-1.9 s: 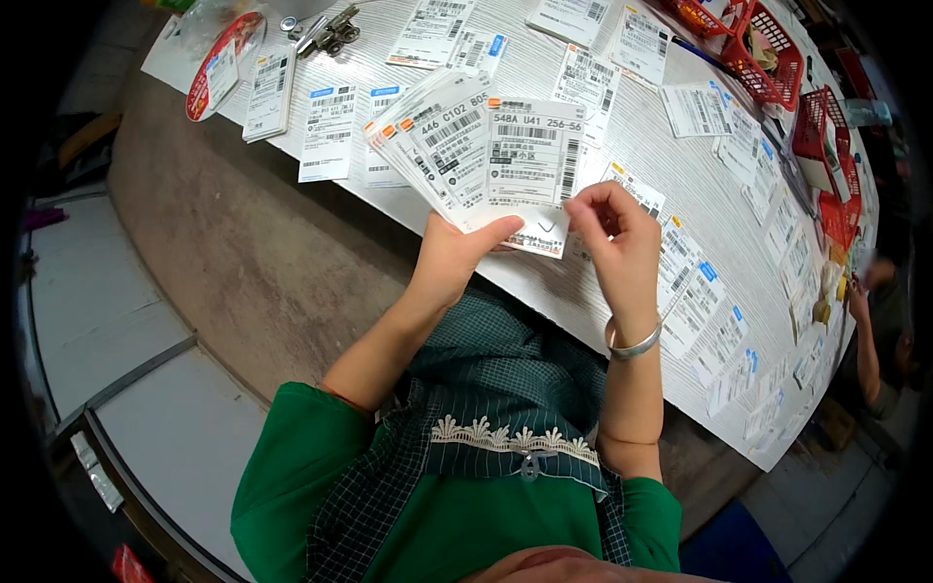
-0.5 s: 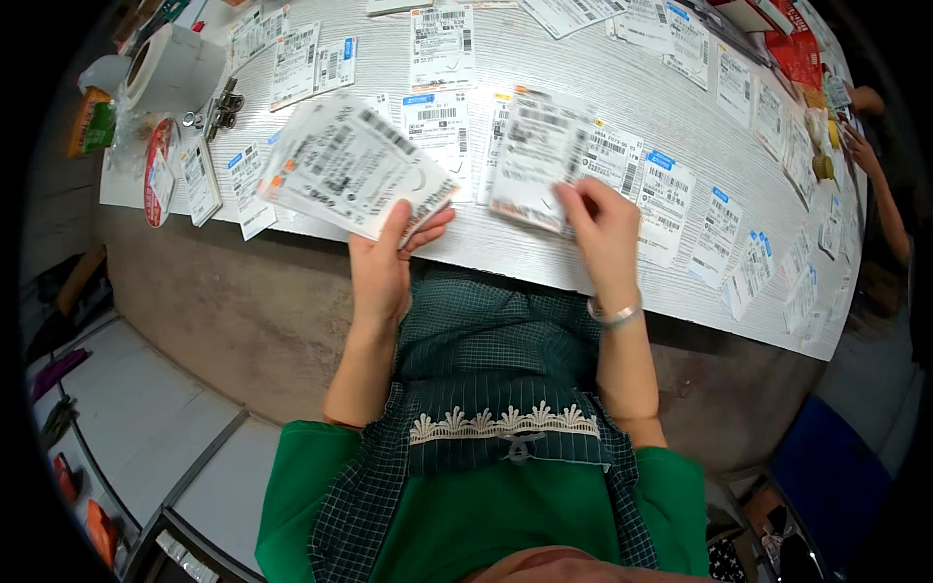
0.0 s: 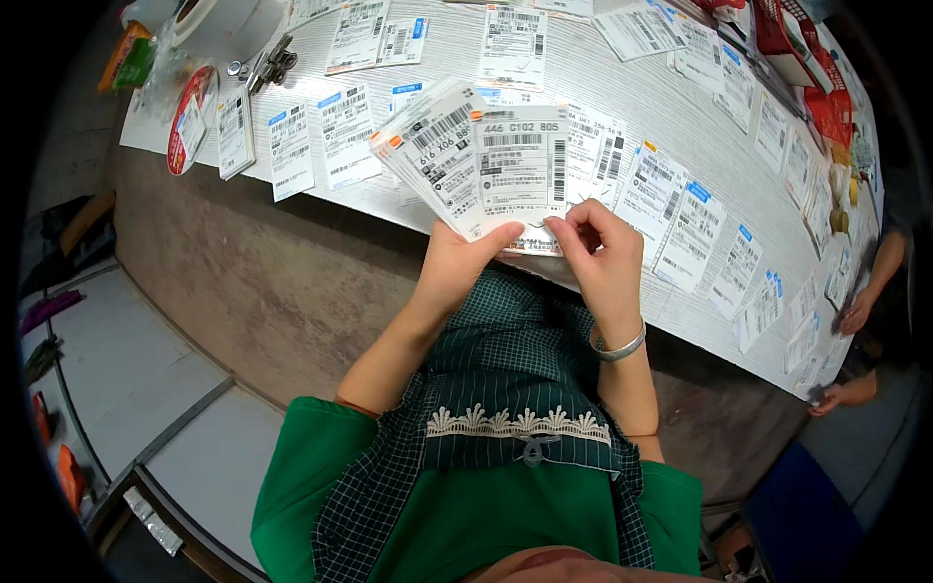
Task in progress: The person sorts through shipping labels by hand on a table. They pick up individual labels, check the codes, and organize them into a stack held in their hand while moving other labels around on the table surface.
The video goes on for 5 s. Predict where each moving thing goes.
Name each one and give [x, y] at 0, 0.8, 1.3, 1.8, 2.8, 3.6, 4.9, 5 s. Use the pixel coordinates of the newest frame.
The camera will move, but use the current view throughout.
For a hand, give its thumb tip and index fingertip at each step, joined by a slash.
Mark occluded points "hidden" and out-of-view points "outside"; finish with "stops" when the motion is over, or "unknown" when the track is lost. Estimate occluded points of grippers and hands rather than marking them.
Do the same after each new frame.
fanned stack of shipping labels: [445, 157] [460, 156] [494, 179] [510, 168] [489, 166] [538, 181] [238, 220] [241, 217]
shipping label 446 C102: [522, 178] [581, 151] stops
shipping label 616 X06: [455, 157] [523, 176] [549, 229] [595, 263] [630, 195] hidden hidden hidden
shipping label 730: hidden [457, 156] [508, 188] [523, 180] [506, 172] [609, 217] [596, 131] [605, 132]
bunch of labels topped by 507-K503: hidden hidden hidden hidden hidden [548, 183] [256, 213] [261, 211]
left hand: [513, 223]/[510, 193] [530, 231]/[525, 197] [534, 255]/[538, 232] [542, 232]/[545, 218] [520, 222]/[521, 205] [569, 247]/[575, 229] [282, 220]/[275, 205] [284, 218]/[279, 203]
right hand: [559, 219]/[569, 231] [550, 223]/[567, 226] [579, 273]/[586, 280] [629, 310]/[634, 314] [650, 238]/[656, 250] [616, 260]/[625, 270] [628, 178]/[631, 191] [635, 177]/[637, 191]

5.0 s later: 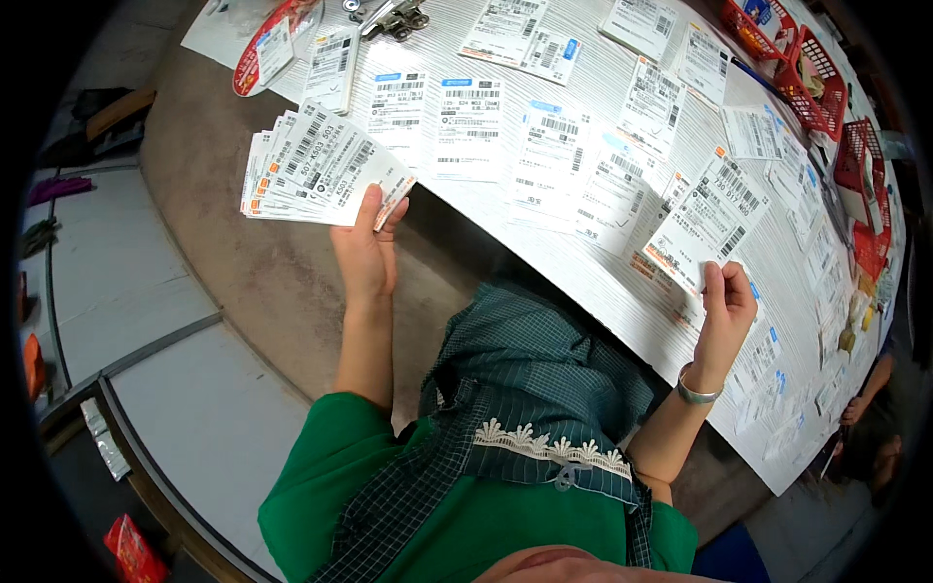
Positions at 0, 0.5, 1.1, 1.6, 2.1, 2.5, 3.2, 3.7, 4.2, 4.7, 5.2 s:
fanned stack of shipping labels: [321, 169] [354, 156] [439, 155] [494, 167] [511, 171] [515, 164] [569, 184] [571, 181] [606, 186] [602, 191] [606, 208]
shipping label 730: [707, 223] [763, 274] [784, 336] [795, 436] [790, 437] [738, 245] [698, 139] stops
bunch of labels topped by 507-K503: [345, 171] [379, 165] [459, 171] [502, 177] [515, 179] [539, 180] [589, 200] [591, 199] [640, 219] [689, 250] [722, 313]
left hand: [371, 188]/[366, 168] [402, 186]/[398, 163] [479, 200]/[473, 173] [522, 211]/[520, 185] [534, 217]/[533, 193] [548, 224]/[545, 196] [589, 248]/[588, 220] [592, 249]/[589, 221] [626, 260]/[629, 227] [629, 258]/[631, 236] [638, 298]/[640, 263]
right hand: [712, 266]/[709, 279] [754, 310]/[748, 320] [767, 361]/[758, 368] [774, 444]/[765, 444] [767, 442]/[759, 442] [724, 279]/[718, 288] [721, 174]/[725, 177] [738, 162]/[743, 157] [670, 263]/[668, 266] [688, 292]/[683, 304] [705, 350]/[696, 355]

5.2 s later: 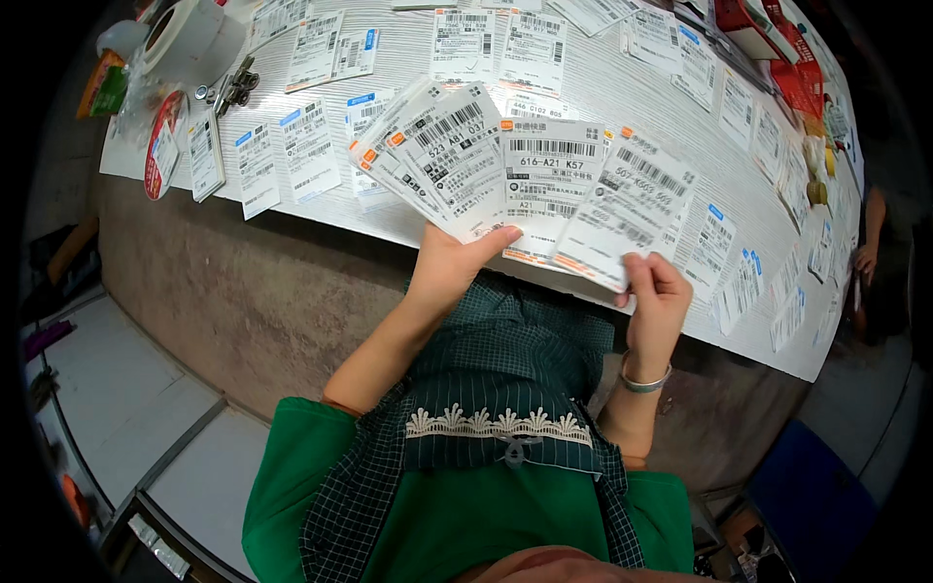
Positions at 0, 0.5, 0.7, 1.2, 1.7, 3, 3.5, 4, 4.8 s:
fanned stack of shipping labels: [442, 160] [488, 176] [513, 193] [501, 191] [513, 194] [515, 203] [520, 205] [523, 204] [504, 198]
bunch of labels topped by 507-K503: [624, 208] [666, 224] [640, 231] [614, 238] [623, 234] [641, 242] [644, 245] [648, 247] [626, 248]
left hand: [513, 232]/[507, 196] [540, 253]/[544, 225] [548, 266]/[551, 239] [546, 270]/[553, 247] [549, 274]/[552, 247] [551, 276]/[551, 240] [546, 267]/[548, 236] [547, 269]/[552, 241] [556, 275]/[559, 247]
right hand: [626, 256]/[618, 266] [645, 275]/[639, 285] [626, 285]/[627, 288] [600, 292]/[599, 284] [613, 284]/[607, 285] [625, 294]/[622, 290] [636, 292]/[632, 290] [641, 293]/[640, 288] [629, 295]/[629, 284]

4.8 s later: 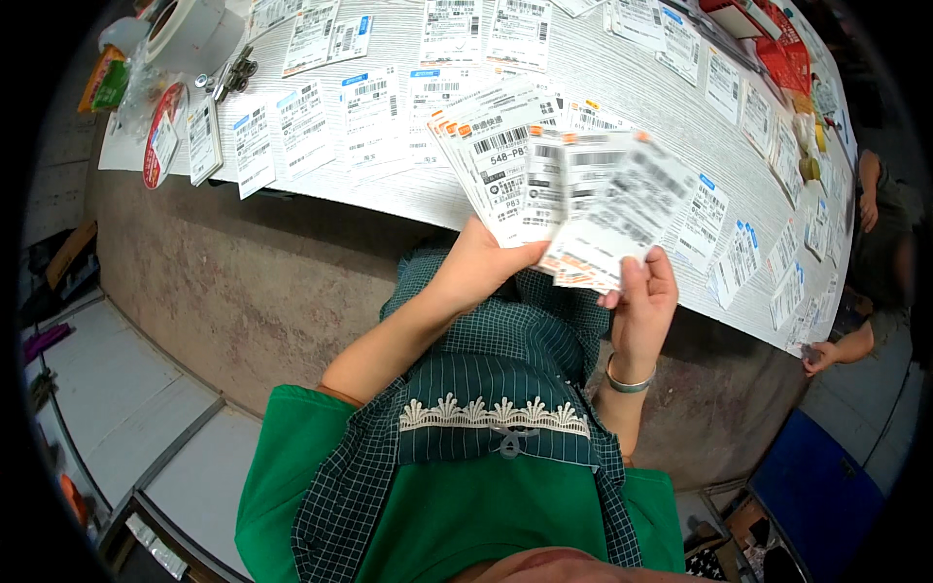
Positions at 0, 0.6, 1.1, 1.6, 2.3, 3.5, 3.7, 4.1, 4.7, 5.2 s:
fanned stack of shipping labels: [496, 163] [492, 162] [514, 169] [526, 177] [530, 177] [403, 174] [453, 177] [312, 161] [388, 160] [462, 170]
bunch of labels topped by 507-K503: [620, 211] [632, 217] [652, 218] [657, 225] [646, 221] [571, 246] [572, 239] [555, 180] [513, 137] [526, 122]
bunch of labels topped by 634-A105: hidden hidden hidden hidden [555, 186] [430, 173] [478, 180] [334, 161] [415, 163] [545, 195]
left hand: [550, 238]/[553, 212] [549, 245]/[547, 205] [546, 232]/[544, 201] [555, 242]/[556, 210] [547, 229]/[559, 214] [459, 207]/[451, 170] [497, 213]/[492, 180] [362, 182]/[359, 155] [421, 203]/[429, 182] [498, 233]/[510, 212]
right hand: [626, 259]/[625, 249] [634, 260]/[631, 245] [649, 261]/[644, 244] [654, 261]/[647, 245] [647, 258]/[642, 236] [609, 277]/[608, 257] [596, 268]/[594, 243] [590, 208]/[591, 203] [551, 162]/[569, 166] [556, 235]/[565, 243]

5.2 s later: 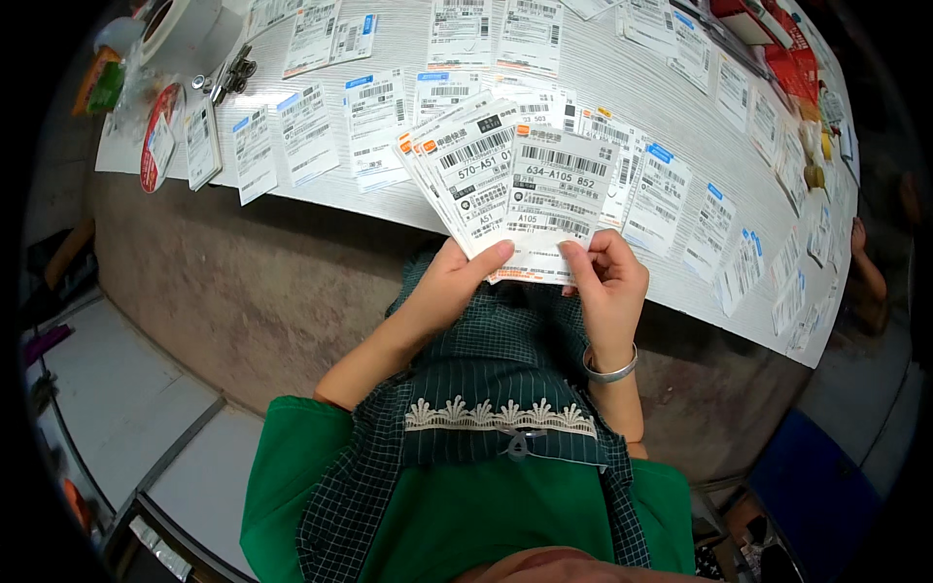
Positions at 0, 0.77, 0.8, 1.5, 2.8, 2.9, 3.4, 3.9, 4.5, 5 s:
fanned stack of shipping labels: [469, 178] [485, 189] [473, 186] [493, 189] [472, 154] [483, 157] [319, 155] [176, 246] [169, 264] [181, 256]
bunch of labels topped by 634-A105: [554, 206] [598, 238] [585, 239] [674, 243] [720, 438] [596, 324] [771, 444] [513, 320] [560, 367] [469, 267]
bunch of labels topped by 310 P01: hidden [496, 182] [496, 182] [518, 200] [490, 179] [502, 183] [343, 149] [188, 233] [175, 251] [189, 245]
left hand: [506, 243]/[518, 220] [524, 260]/[530, 231] [527, 263]/[531, 232] [513, 246]/[514, 219] [493, 206]/[483, 184] [505, 208]/[496, 187] [392, 180]/[366, 140] [214, 228]/[200, 202] [195, 247]/[185, 231] [207, 243]/[199, 228]
right hand: [564, 246]/[573, 253] [604, 272]/[606, 279] [599, 274]/[601, 278] [680, 275]/[671, 276] [678, 413]/[665, 420] [617, 341]/[613, 344] [727, 434]/[711, 444] [560, 326]/[562, 329] [530, 334]/[534, 336] [512, 274]/[511, 281]

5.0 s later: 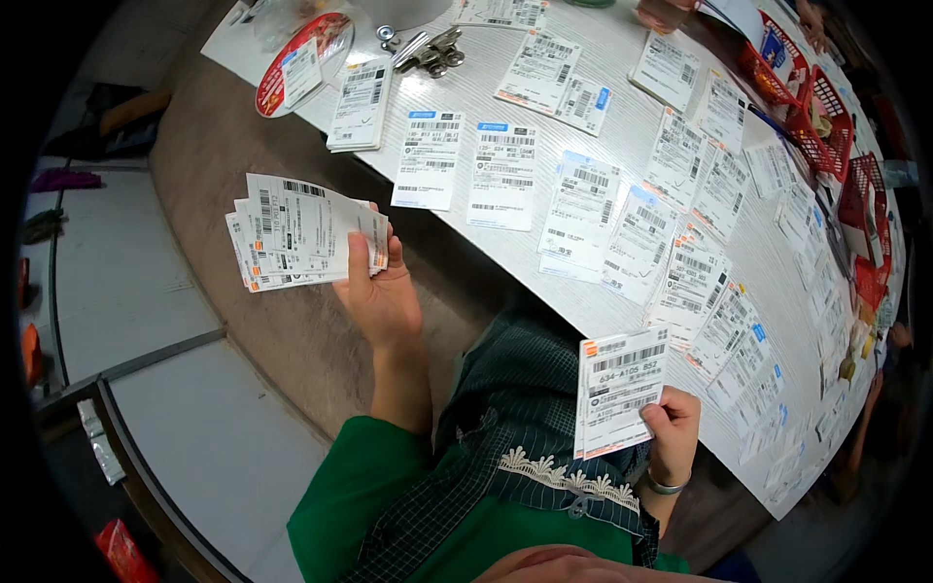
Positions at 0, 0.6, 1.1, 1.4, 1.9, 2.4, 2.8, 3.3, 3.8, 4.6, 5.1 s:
fanned stack of shipping labels: [306, 233] [528, 250] [603, 282] [628, 312] [642, 325] [640, 327] [648, 336] [646, 340] [649, 334] [663, 350] [659, 344]
bunch of labels topped by 634-A105: [621, 392] [759, 236] stops
bunch of labels topped by 310 P01: [321, 226] [552, 259] [622, 299] [662, 352] [694, 378] [690, 392] [692, 398] [698, 398] [699, 402] [719, 409] [718, 408]
left hand: [351, 239]/[338, 210] [558, 305]/[561, 277] [606, 342]/[609, 311] [636, 384]/[643, 352] [640, 383]/[647, 362] [647, 403]/[659, 377] [645, 399]/[653, 376] [653, 407]/[661, 385] [655, 402]/[663, 379] stops
right hand: [642, 404]/[636, 407] [765, 252]/[760, 267] [691, 348]/[686, 346] [666, 394]/[672, 395] [692, 412]/[694, 419] [673, 418]/[676, 404] [679, 421]/[676, 412] [688, 422]/[687, 411] [684, 427]/[685, 413] [713, 431]/[712, 419] [713, 431]/[714, 417]

